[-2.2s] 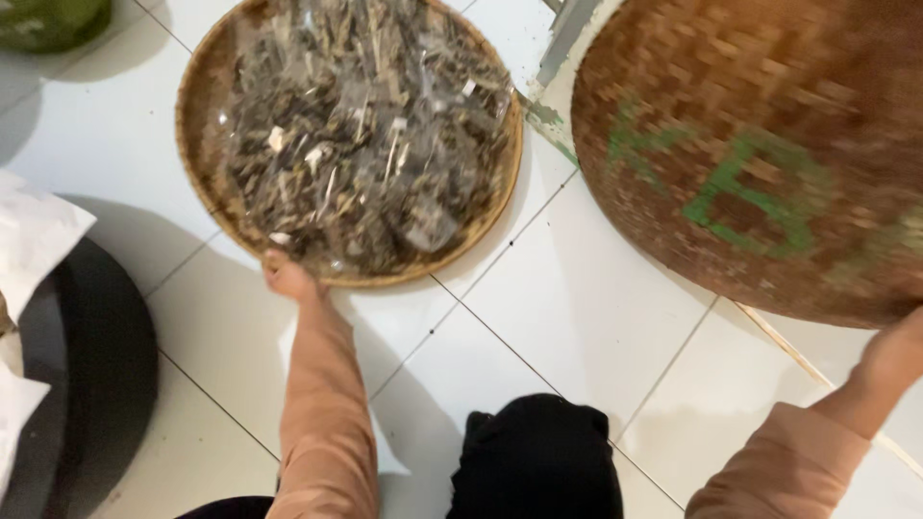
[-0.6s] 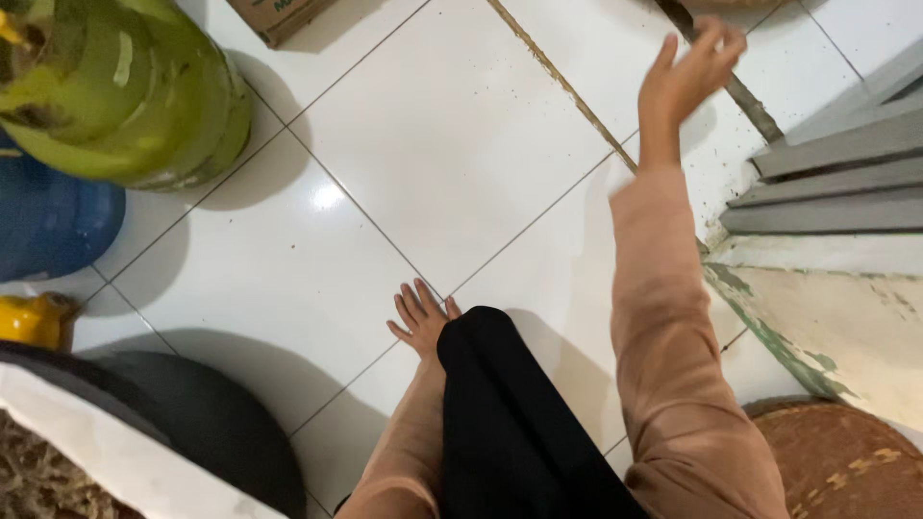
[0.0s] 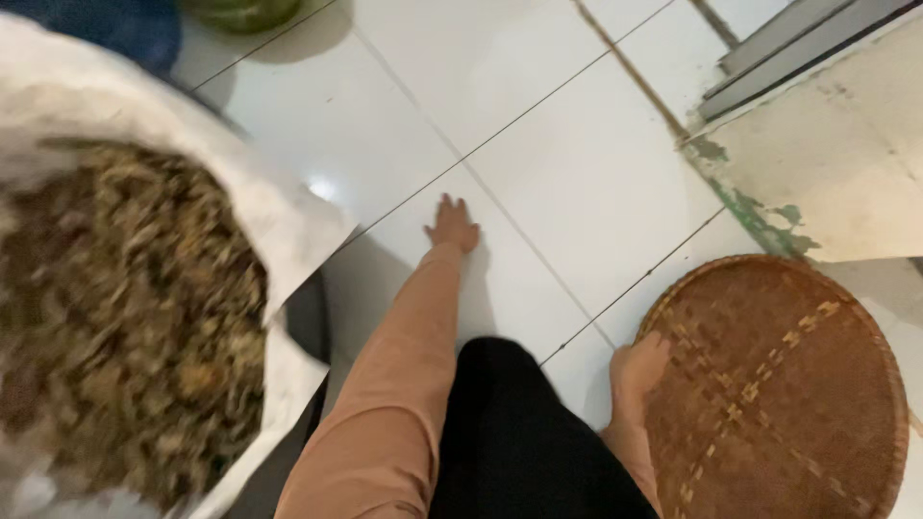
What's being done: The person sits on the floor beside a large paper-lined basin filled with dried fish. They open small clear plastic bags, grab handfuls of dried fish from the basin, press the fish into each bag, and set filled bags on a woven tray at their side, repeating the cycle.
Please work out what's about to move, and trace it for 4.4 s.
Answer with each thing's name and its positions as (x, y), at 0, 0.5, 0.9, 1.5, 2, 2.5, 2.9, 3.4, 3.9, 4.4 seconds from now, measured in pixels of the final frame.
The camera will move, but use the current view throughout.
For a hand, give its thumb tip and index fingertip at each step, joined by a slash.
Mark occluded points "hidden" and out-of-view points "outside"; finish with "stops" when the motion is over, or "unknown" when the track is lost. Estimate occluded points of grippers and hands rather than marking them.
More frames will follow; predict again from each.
dark brown woven tray: (767, 396) (585, 269) (493, 261) (463, 212) stops
paper-lined basin of dried fish: (137, 303) (137, 303) (137, 303) (187, 259) (147, 284) (71, 324) stops
left hand: (477, 224)/(458, 198) (586, 292)/(578, 239) outside (44, 513)/outside outside outside outside (103, 324)/(25, 293) outside outside
right hand: (628, 343)/(638, 339) (489, 320)/(476, 290) (477, 327)/(479, 298) (228, 484)/(251, 468) (209, 500)/(226, 480) outside outside (54, 284)/outside outside (80, 261)/outside

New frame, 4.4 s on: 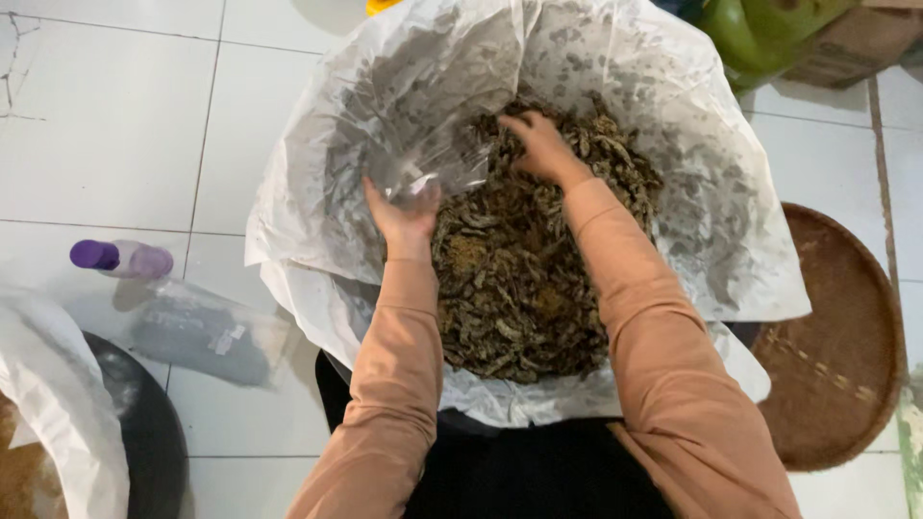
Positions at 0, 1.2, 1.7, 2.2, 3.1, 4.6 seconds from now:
small clear plastic bag: (433, 161) (432, 173) (450, 172) (471, 168) (448, 157) (426, 163)
handful of dried fish: hidden (489, 130) (572, 116) (525, 117) (492, 118) (400, 191)
left hand: (366, 176)/(383, 172) (361, 186)/(384, 178) (390, 191)/(419, 181) (408, 180)/(447, 166) (374, 185)/(413, 161) (377, 192)/(380, 169)
right hand: (512, 168)/(495, 117) (487, 179)/(475, 145) (554, 120)/(561, 102) (514, 134)/(520, 104) (524, 100)/(485, 90) (464, 115)/(461, 103)

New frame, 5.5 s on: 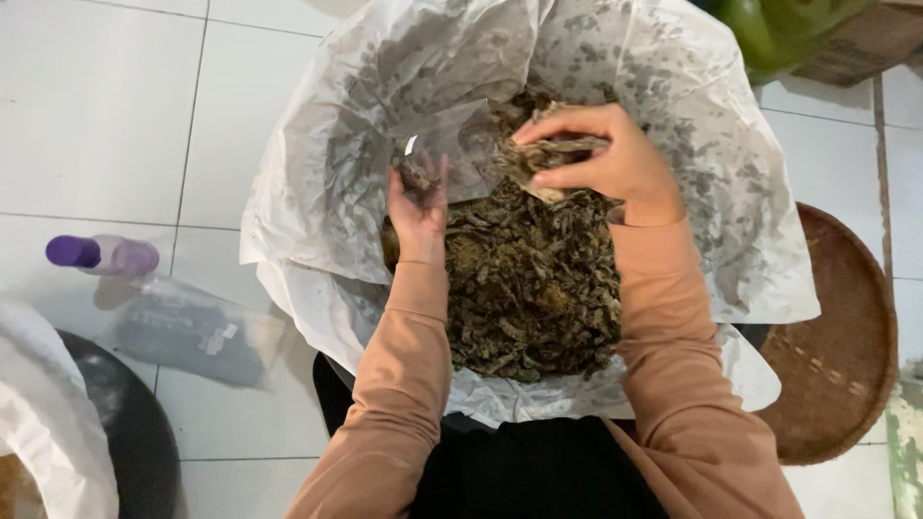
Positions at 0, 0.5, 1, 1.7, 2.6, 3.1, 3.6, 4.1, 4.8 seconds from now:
small clear plastic bag: (444, 151) (452, 156) (417, 152) (430, 150) (452, 155) (453, 155) (715, 267) (720, 397) (729, 410)
handful of dried fish: (545, 151) (479, 141) (422, 156) hidden hidden hidden hidden hidden hidden
left hand: (389, 169)/(398, 160) (397, 174)/(416, 152) (364, 177)/(380, 150) (372, 174)/(396, 151) (400, 157)/(429, 138) (423, 148)/(449, 135) (651, 307)/(650, 277) (286, 304)/(232, 284) (216, 310)/(221, 330)
right hand: (542, 181)/(528, 144) (498, 161)/(474, 115) (497, 132)/(486, 110) (467, 171)/(461, 161) (489, 179)/(499, 145) (499, 187)/(485, 164) (707, 332)/(761, 297) (717, 408)/(735, 407) (841, 369)/(852, 359)

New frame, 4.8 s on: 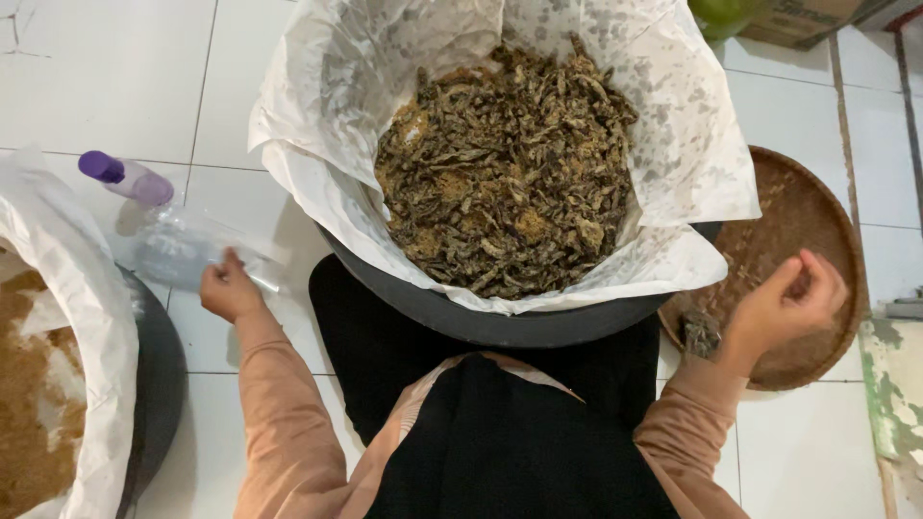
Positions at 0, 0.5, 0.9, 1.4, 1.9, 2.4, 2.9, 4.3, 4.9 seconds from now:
small clear plastic bag: (238, 262) (440, 167) (449, 160) (555, 121) (477, 101) (406, 103) (413, 104) (420, 109) (427, 104)
handful of dried fish: hidden hidden hidden hidden hidden hidden (496, 61) (407, 130) hidden
left hand: (226, 246)/(230, 265) (491, 208)/(463, 204) (465, 158)/(447, 169) (546, 220)/(562, 178) (453, 81)/(414, 42) (344, 88)/(373, 72) (356, 101)/(382, 88) (356, 111)/(385, 94) (365, 115)/(393, 98)
right hand: (785, 267)/(793, 255) (526, 124)/(516, 111) (511, 217)/(496, 188) (562, 185)/(576, 145) (472, 158)/(464, 106) (400, 137)/(389, 123) (492, 93)/(497, 54) (457, 147)/(445, 130) (505, 104)/(498, 83)

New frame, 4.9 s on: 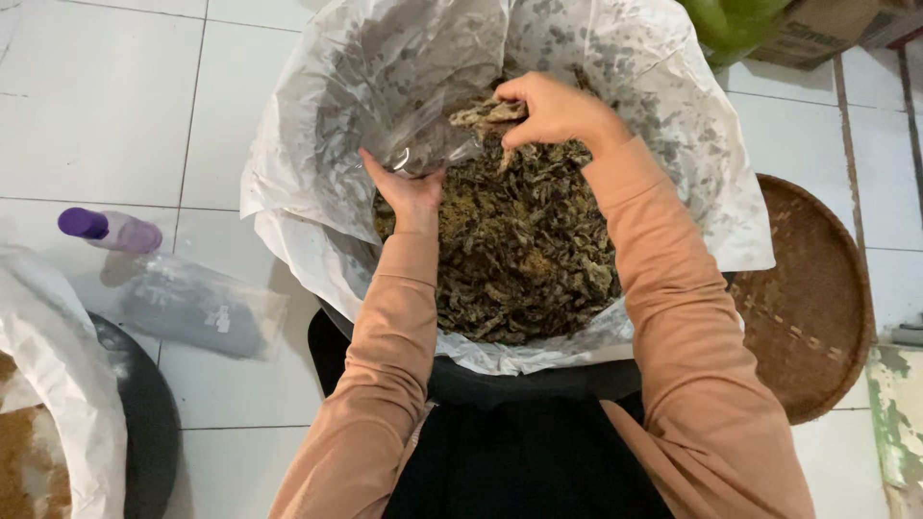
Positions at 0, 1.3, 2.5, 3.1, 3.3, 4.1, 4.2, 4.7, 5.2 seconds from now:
small clear plastic bag: (425, 137) (419, 141) (429, 142) (414, 142) (410, 147) (396, 143) (392, 136) (410, 129) (432, 122)
handful of dried fish: (490, 115) (419, 138) hidden hidden hidden hidden hidden hidden hidden
long dried fish pieces: hidden hidden (488, 61) (455, 104) (481, 144) (379, 139) hidden hidden hidden
left hand: (362, 152)/(391, 130) (353, 157)/(377, 133) (366, 162)/(388, 135) (354, 161)/(379, 128) (348, 159)/(375, 125) (338, 138)/(362, 119) (323, 141)/(349, 121) (359, 130)/(379, 119) (383, 126)/(400, 116)
right hand: (508, 144)/(501, 121) (463, 186)/(485, 120) (475, 91)/(484, 67) (483, 131)/(474, 121) (510, 162)/(513, 132) (465, 160)/(448, 161) (463, 147)/(455, 134) (443, 278)/(409, 246) (525, 133)/(530, 117)

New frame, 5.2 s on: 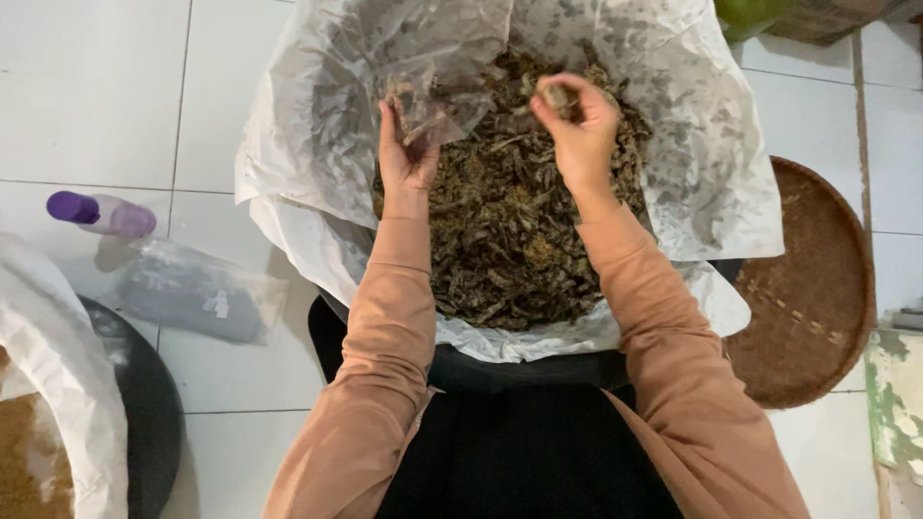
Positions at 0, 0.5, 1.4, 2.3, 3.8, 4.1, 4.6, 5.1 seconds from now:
small clear plastic bag: (433, 98) (455, 108) (831, 264) (744, 363) stops
small clear plastic bag: hidden hidden hidden hidden hidden hidden (199, 301) (430, 60)
dried fish piece: (558, 98) (465, 119) hidden hidden hidden hidden hidden hidden
left hand: (381, 102)/(399, 91) (400, 116)/(424, 105) (807, 243)/(819, 250) (694, 380)/(686, 349) (257, 278)/(228, 283) (260, 274)/(221, 271) (197, 312)/(147, 339) (367, 85)/(358, 67)
right hand: (530, 111)/(536, 93) (496, 122)/(490, 89) (857, 304)/(884, 321) (728, 386)/(761, 387) (739, 416)/(753, 415) (733, 310)/(743, 296) (698, 275)/(721, 283) (654, 173)/(670, 140)

